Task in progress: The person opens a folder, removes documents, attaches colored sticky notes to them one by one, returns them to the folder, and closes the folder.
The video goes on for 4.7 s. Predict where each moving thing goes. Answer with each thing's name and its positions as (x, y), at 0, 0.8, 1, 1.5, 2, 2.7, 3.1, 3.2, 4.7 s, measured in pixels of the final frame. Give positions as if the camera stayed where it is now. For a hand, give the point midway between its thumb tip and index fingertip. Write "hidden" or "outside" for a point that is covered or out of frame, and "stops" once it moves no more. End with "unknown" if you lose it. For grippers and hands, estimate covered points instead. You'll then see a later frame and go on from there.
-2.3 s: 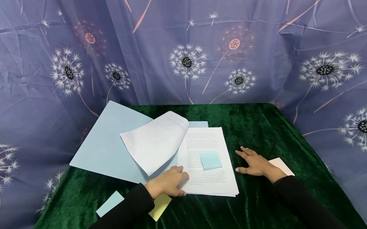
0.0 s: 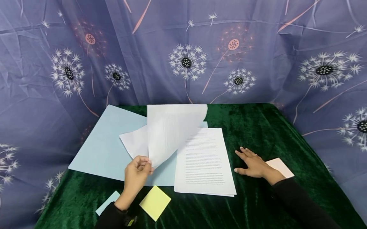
stapled white printed pages: (172, 130) (157, 139) stops
pink sticky note pad: (282, 167) (282, 167) (282, 167) (282, 167) (282, 167) (282, 167) (282, 167) (282, 167) (238, 157)
left hand: (152, 162) (138, 164) (139, 166) (164, 173) (188, 196) unknown

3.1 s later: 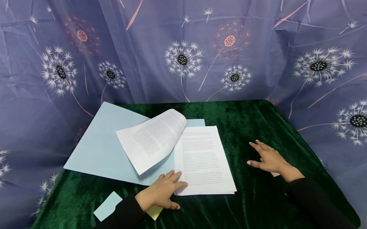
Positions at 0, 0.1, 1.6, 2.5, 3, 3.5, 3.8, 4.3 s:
pink sticky note pad: (275, 174) (275, 174) (238, 157) (202, 161) (186, 163) (188, 166) (190, 168) (188, 172)
left hand: (185, 198) (185, 198) (184, 196) (193, 173) (199, 165) (198, 168) stops
right hand: (250, 154) (256, 156) (245, 152) (214, 160) (202, 162) (200, 164) stops

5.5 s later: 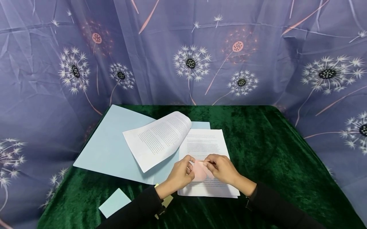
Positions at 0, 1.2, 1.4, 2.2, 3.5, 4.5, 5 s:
pink sticky note pad: (198, 172) (192, 174) (191, 175) (188, 176) (135, 192) (93, 193) (93, 193)
single pink sticky note: (206, 169) (209, 170) (209, 169) (210, 168) (217, 156) (216, 148) (214, 149)
left hand: (195, 169) (186, 172) (185, 172) (180, 173) (130, 187) (86, 191) (88, 194)
right hand: (207, 165) (214, 162) (215, 162) (219, 161) (225, 154) (223, 147) (220, 147)

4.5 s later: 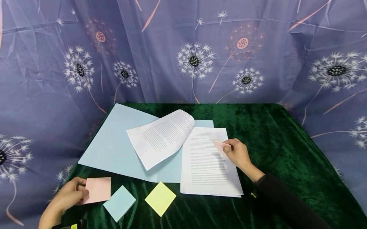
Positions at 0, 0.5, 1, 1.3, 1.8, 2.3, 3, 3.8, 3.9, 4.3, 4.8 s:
single pink sticky note: (220, 147) (218, 147) (218, 150) (212, 156) (208, 159) (208, 160) stops
left hand: (91, 188) (93, 191) (96, 192) (96, 195) (95, 196) (105, 192) (170, 172) (193, 187) stops
right hand: (226, 146) (224, 146) (216, 149) (213, 154) (210, 165) (210, 167) (212, 167) (210, 165) stops

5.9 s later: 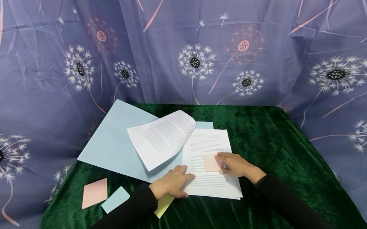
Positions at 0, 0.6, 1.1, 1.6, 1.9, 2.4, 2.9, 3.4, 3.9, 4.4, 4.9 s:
right hand: (220, 164) (205, 167) (207, 166) (215, 166) (221, 166) (224, 166) (224, 166) (224, 166) (227, 168) (242, 169) (244, 171)

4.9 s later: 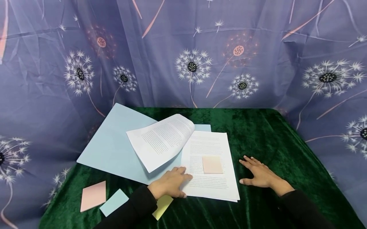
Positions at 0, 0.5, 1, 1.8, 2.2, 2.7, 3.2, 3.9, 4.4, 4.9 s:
stapled white printed pages: (163, 141) (163, 141) (163, 140) (163, 139) (163, 139) (163, 136) (165, 131) (196, 136) (205, 146) (206, 153)
left hand: (191, 188) (191, 182) (151, 153) (143, 153) (144, 152) (144, 148) (150, 142) (180, 153) (196, 169) (197, 180)

